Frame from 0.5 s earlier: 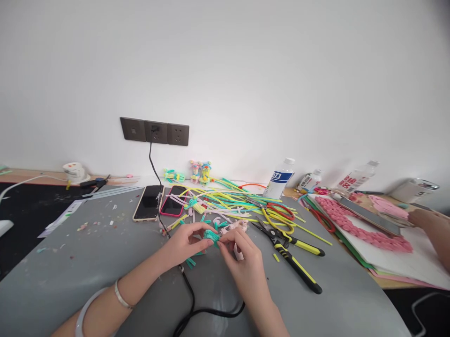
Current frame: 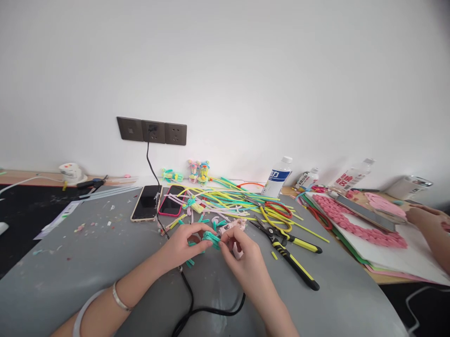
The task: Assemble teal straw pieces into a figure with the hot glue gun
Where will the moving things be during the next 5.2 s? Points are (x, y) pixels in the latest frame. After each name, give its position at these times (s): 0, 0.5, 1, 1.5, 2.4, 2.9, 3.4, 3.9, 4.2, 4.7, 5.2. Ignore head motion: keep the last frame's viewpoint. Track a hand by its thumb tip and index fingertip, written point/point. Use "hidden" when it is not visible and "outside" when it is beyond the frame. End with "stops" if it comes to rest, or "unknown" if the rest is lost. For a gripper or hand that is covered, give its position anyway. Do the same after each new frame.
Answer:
pink hot glue gun: (235, 239) (235, 239) (235, 239) (234, 238) (275, 248) (270, 245) (283, 241) (300, 243) (259, 202) (240, 189) (234, 193)
teal pipe cleaner figure: (212, 238) (214, 244) (215, 241) (210, 228) (211, 228) (231, 233) (228, 223) (219, 211) (208, 203) (206, 208) (200, 201)
left hand: (213, 241)/(217, 238) (213, 242)/(213, 245) (213, 240)/(214, 236) (206, 224)/(204, 219) (206, 228)/(207, 221) (227, 230)/(232, 219) (229, 224)/(232, 217) (215, 210)/(217, 204) (205, 203)/(203, 200) (201, 206)/(207, 207) (196, 202)/(195, 199)
right hand: (224, 242)/(222, 245) (223, 237)/(225, 246) (223, 240)/(224, 248) (234, 248)/(247, 247) (271, 256)/(268, 263) (262, 257)/(262, 247) (279, 254)/(274, 258) (295, 250)/(281, 261) (258, 208)/(248, 219) (243, 196)/(233, 203) (238, 203)/(229, 215)

